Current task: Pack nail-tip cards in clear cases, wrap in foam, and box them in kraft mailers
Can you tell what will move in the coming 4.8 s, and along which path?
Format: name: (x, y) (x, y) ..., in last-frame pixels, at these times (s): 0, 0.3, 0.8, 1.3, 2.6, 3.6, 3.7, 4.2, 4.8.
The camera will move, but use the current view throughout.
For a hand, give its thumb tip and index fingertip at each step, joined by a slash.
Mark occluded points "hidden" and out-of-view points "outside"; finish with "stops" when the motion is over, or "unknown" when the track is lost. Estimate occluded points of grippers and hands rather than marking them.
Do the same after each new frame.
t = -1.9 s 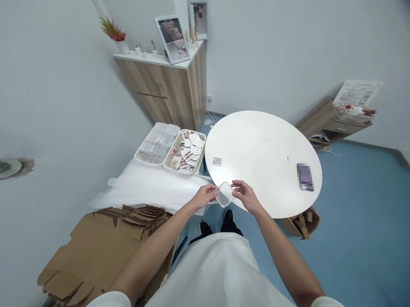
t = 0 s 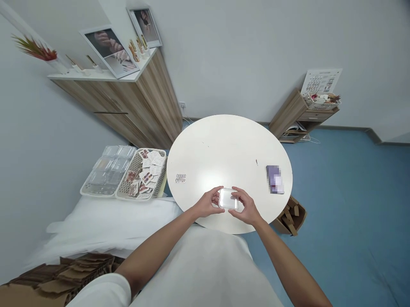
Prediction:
clear hinged plastic case: (228, 199) (230, 197) (232, 190) (228, 193) (226, 191) (228, 187) stops
left hand: (225, 212)/(225, 188) (226, 210)/(225, 187) (224, 209)/(224, 200) (224, 207)/(223, 198) (222, 209)/(222, 201) (200, 201)/(199, 194) (189, 196)/(188, 190) (176, 187)/(176, 174) (176, 186)/(178, 174)
right hand: (231, 211)/(231, 196) (233, 211)/(232, 194) (241, 187)/(236, 189) (238, 198)/(239, 190) (233, 209)/(231, 201) (221, 202)/(218, 197) (211, 199)/(209, 194) (187, 187)/(187, 177) (186, 185)/(187, 174)

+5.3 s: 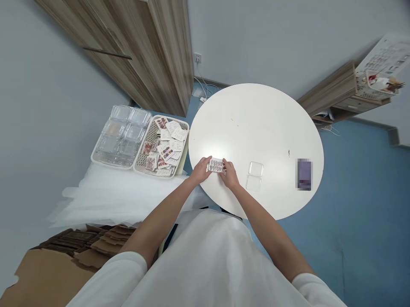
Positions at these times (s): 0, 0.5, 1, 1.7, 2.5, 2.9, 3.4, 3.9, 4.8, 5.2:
clear hinged plastic case: (254, 177) (254, 177) (254, 177) (254, 177) (254, 177) (255, 178) (266, 182) (270, 189) (275, 195) (276, 194)
white card of nail tips: (217, 165) (250, 191) (252, 185) (252, 182) (252, 183) (254, 184) (264, 189) (268, 197) (275, 194) (276, 194)
left hand: (210, 171)/(212, 157) (245, 198)/(247, 183) (247, 192)/(249, 178) (245, 189)/(249, 176) (246, 190)/(240, 180) (252, 189)/(253, 183) (260, 191)/(255, 184) (264, 199)/(258, 191) (269, 195)/(265, 192) (275, 202)/(267, 199)
right hand: (221, 173)/(222, 158) (255, 199)/(256, 184) (256, 193)/(257, 179) (257, 191)/(257, 178) (260, 193)/(263, 179) (262, 191)/(257, 180) (275, 193)/(272, 182) (281, 186)/(275, 178) (284, 200)/(277, 191) (285, 200)/(280, 191)

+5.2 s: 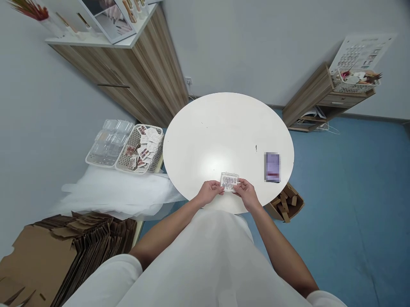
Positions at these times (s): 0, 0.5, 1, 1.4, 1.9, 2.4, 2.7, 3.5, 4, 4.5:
clear hinged plastic case: (229, 182) (213, 180) (177, 165) (174, 158) stops
white card of nail tips: (229, 182) (213, 180) (177, 165) (174, 158) stops
left hand: (225, 188)/(222, 188) (209, 185)/(207, 179) (174, 171)/(173, 163) (172, 165)/(170, 157) (172, 164)/(170, 154) (173, 164)/(170, 154) (169, 169)/(166, 160) (128, 196)/(125, 190) (118, 206)/(121, 196) (111, 208)/(114, 205)
right hand: (235, 186)/(236, 181) (216, 192)/(217, 174) (181, 173)/(180, 161) (177, 165)/(177, 156) (178, 163)/(178, 155) (176, 164)/(178, 153) (180, 167)/(181, 158) (149, 196)/(146, 194) (124, 192)/(124, 185) (122, 191)/(123, 192)

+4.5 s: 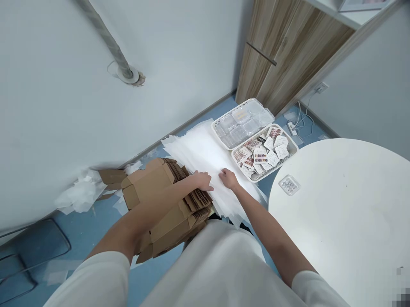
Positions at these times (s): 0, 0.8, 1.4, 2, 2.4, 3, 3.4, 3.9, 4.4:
white foam sheet: (211, 166) (213, 164) (284, 190) (390, 271) (354, 258) (321, 233) (322, 227) stops
left hand: (214, 190)/(210, 182) (209, 167)/(207, 159) (256, 226)/(266, 218) outside/(379, 279) (343, 267)/(340, 256) (305, 236)/(307, 219) (297, 246)/(308, 233) (296, 251)/(309, 235) (289, 208)/(286, 187)
right hand: (221, 175)/(221, 176) (216, 188)/(212, 183) (308, 214)/(289, 194) outside outside (332, 273)/(358, 278) (305, 262)/(320, 254) (310, 266)/(323, 258) (300, 234)/(308, 221)

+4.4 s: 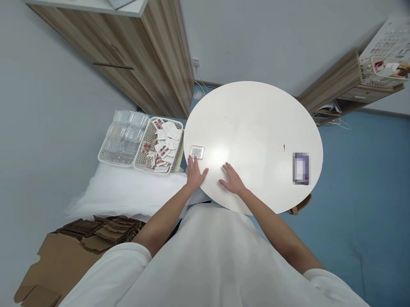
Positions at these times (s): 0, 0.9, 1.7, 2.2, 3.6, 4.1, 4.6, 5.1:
clear hinged plastic case: (197, 153) (230, 166) (253, 182) (253, 182) (253, 182) hidden hidden hidden
white card of nail tips: (197, 153) (230, 166) (247, 178) (247, 178) hidden hidden hidden hidden
left hand: (207, 169)/(195, 156) (220, 173)/(220, 161) (237, 191)/(237, 177) (231, 198)/(234, 192) (226, 182)/(225, 183) (234, 188)/(243, 181) (241, 200)/(243, 191) (241, 190)/(242, 187)
right hand: (220, 181)/(222, 166) (234, 181)/(236, 169) (251, 197)/(252, 184) (252, 197)/(248, 197) (260, 186)/(259, 190) (254, 188)/(249, 184) (247, 200)/(248, 193) (249, 190)/(247, 185)

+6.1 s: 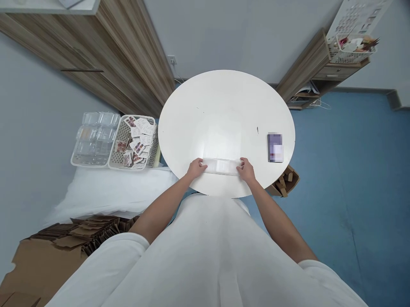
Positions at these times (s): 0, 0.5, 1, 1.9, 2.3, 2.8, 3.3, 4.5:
white foam sheet: (220, 153) (222, 153) (222, 159) (216, 157) (218, 157) (220, 158) (221, 160) (218, 162)
left hand: (206, 167)/(203, 164) (218, 177)/(222, 164) (216, 182)/(220, 172) (206, 166)/(199, 170) (204, 166)/(200, 168) (205, 163)/(200, 156) (217, 178)/(220, 167) (204, 164)/(200, 167)
right hand: (239, 168)/(240, 160) (228, 176)/(224, 167) (228, 183)/(225, 175) (228, 165)/(228, 165) (236, 168)/(238, 168) (235, 169)/(240, 157) (225, 178)/(223, 170) (234, 162)/(233, 162)

